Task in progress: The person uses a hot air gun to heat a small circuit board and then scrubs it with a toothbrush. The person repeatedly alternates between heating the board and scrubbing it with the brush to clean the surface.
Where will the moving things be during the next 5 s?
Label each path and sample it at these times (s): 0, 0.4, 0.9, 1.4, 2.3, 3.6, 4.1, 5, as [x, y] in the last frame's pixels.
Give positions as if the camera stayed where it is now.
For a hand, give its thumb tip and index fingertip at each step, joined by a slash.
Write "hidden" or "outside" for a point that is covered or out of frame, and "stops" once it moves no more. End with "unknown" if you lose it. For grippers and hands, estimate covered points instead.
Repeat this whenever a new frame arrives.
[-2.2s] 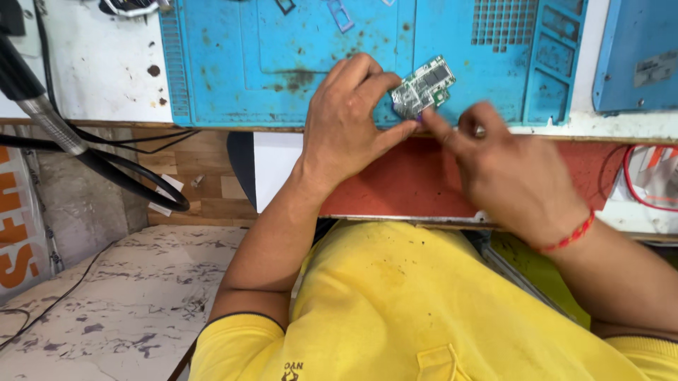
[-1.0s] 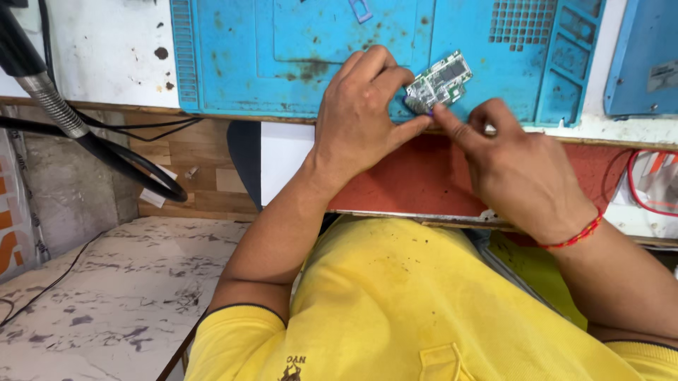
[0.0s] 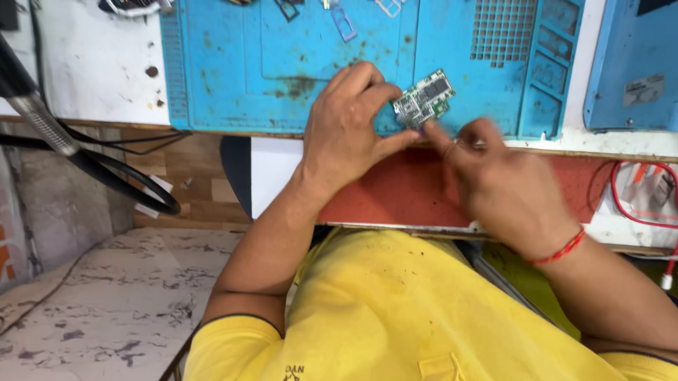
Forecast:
purple and teal toothbrush: [453, 140] [467, 87] [460, 89] [453, 95] [456, 87] [515, 61] stops
black hot air gun with hose: [11, 72] [11, 72] [11, 72] [11, 72] [11, 72] outside [315, 159] [300, 88]
left hand: [417, 136]/[394, 91] [417, 139]/[395, 96] [417, 138]/[393, 97] [417, 137]/[395, 96] [417, 139]/[393, 97] outside [293, 142]/[292, 127] [334, 61]/[343, 64]
right hand: [461, 156]/[440, 119] [478, 133]/[458, 86] [475, 131]/[457, 82] [488, 138]/[453, 95] [476, 125]/[450, 81] [466, 116]/[471, 109] [524, 130]/[475, 70] [448, 111]/[442, 54]

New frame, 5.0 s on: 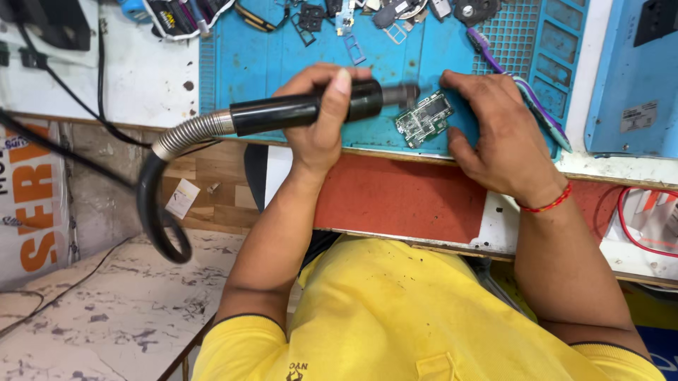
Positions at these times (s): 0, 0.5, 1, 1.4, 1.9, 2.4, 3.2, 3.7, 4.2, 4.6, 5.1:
black hot air gun with hose: [312, 108] [320, 117] [330, 121] [346, 115] [351, 123] [356, 126] [354, 128] [359, 129] [354, 132] [350, 130] [345, 130]
left hand: [347, 84]/[356, 87] [352, 91]/[359, 94] [368, 99]/[369, 93] [371, 95]/[374, 90] [379, 106]/[380, 97] [384, 108]/[384, 98] [386, 111]/[384, 100] [392, 117]/[390, 106] [387, 117]/[383, 104] [385, 112]/[382, 101] [377, 108]/[377, 102]

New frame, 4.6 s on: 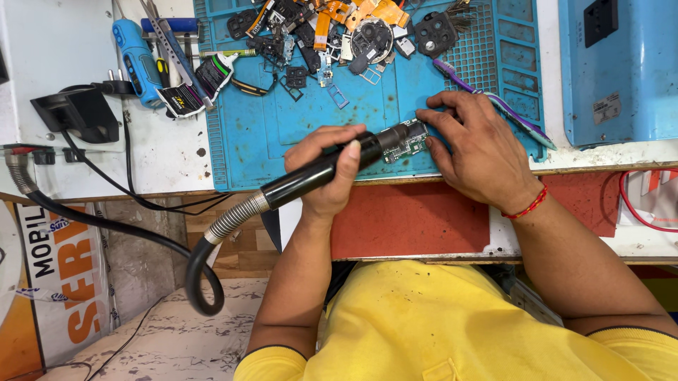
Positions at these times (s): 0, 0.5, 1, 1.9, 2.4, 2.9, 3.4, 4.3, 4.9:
small green circuit board: [404, 140] [402, 138] [402, 139] [388, 139] [388, 146] [389, 146] [383, 149] [388, 138] [388, 146]
black hot air gun with hose: [326, 169] [322, 170] [323, 170] [362, 216] [89, 187] [84, 145] stops
blue handheld rotary tool: [138, 62] [138, 62] [138, 62] [138, 62] [138, 62] [138, 62] [148, 79] [340, 86] [672, 254]
left hand: [358, 146]/[354, 137] [350, 145]/[351, 138] [353, 144]/[352, 135] [370, 234]/[357, 187] [91, 245]/[95, 214] [122, 163]/[140, 149] [150, 85]/[133, 77] [358, 170]/[314, 109] [640, 275]/outside
right hand: [429, 143]/[420, 113] [427, 143]/[421, 114] [429, 142]/[422, 114] [405, 170]/[386, 149] [394, 160]/[401, 118] [396, 161]/[399, 127] [395, 166]/[396, 132] [398, 162]/[399, 126] [392, 165]/[394, 129]

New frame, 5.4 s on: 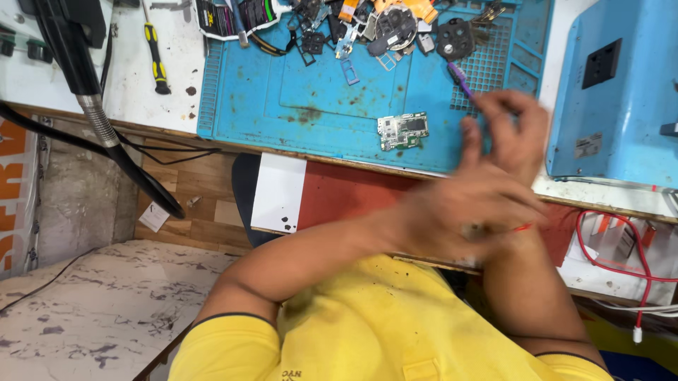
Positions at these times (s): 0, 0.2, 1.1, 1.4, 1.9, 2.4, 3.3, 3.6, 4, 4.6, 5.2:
small green circuit board: [403, 130] [403, 130] [414, 133] [411, 136] [415, 132] [416, 134] [419, 131] [413, 133] [415, 134] [411, 136] [410, 142]
purple and teal toothbrush: [474, 98] [496, 106] [450, 153] [439, 159] [439, 162] [447, 150] [440, 141] [425, 152] [425, 150] [434, 167] [420, 169]
left hand: [509, 244]/[531, 224] [416, 160]/[414, 135] [408, 164]/[395, 126] [408, 163]/[392, 123] [407, 163]/[393, 122] [410, 168]/[395, 129] [410, 164]/[394, 124] [408, 165]/[392, 117] [409, 168]/[389, 128] [406, 167]/[389, 116] [408, 165]/[387, 133]
right hand: [460, 123]/[471, 104] [494, 122]/[503, 99] [452, 185]/[437, 142] [448, 182]/[425, 149] [459, 191]/[436, 152] [455, 185]/[444, 147] [456, 182]/[440, 142] [448, 192]/[432, 154] [446, 177]/[421, 140] [445, 184]/[422, 145] [444, 199]/[414, 158]

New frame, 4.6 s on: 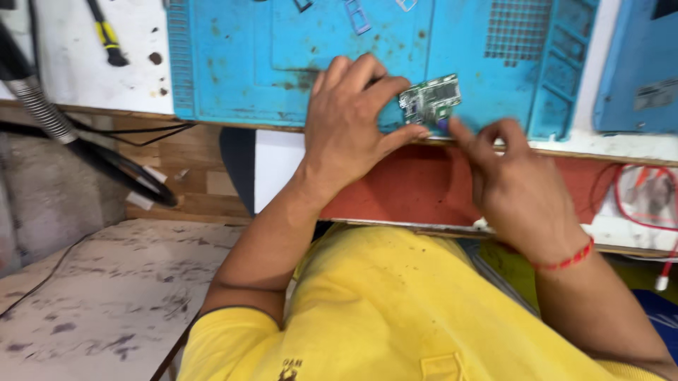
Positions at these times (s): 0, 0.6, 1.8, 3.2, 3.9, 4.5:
purple and teal toothbrush: [450, 130] [430, 133] [444, 123] [464, 100] [448, 94] [421, 110]
left hand: [421, 136]/[398, 75] [422, 134]/[396, 97] [433, 131]/[392, 92] [431, 131]/[397, 94] [427, 132]/[393, 79] [425, 133]/[391, 78]
right hand: [469, 153]/[440, 109] [466, 169]/[430, 125] [472, 164]/[443, 120] [475, 150]/[460, 100] [463, 149]/[441, 92] [434, 166]/[423, 102]

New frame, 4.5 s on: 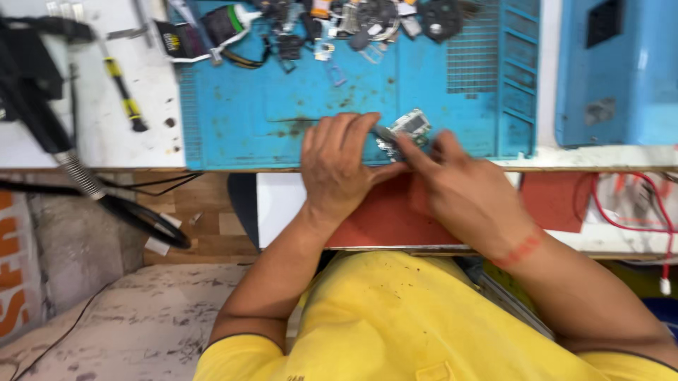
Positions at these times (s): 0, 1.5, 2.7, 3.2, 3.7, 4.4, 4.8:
purple and teal toothbrush: [403, 147] [421, 160] [429, 136] [425, 124] [447, 137] [435, 142] [409, 156]
right hand: [421, 195]/[403, 140] [444, 192]/[418, 146] [452, 177]/[426, 134] [456, 174]/[431, 128] [471, 164]/[443, 119] [452, 171]/[429, 127] [441, 183]/[411, 147]

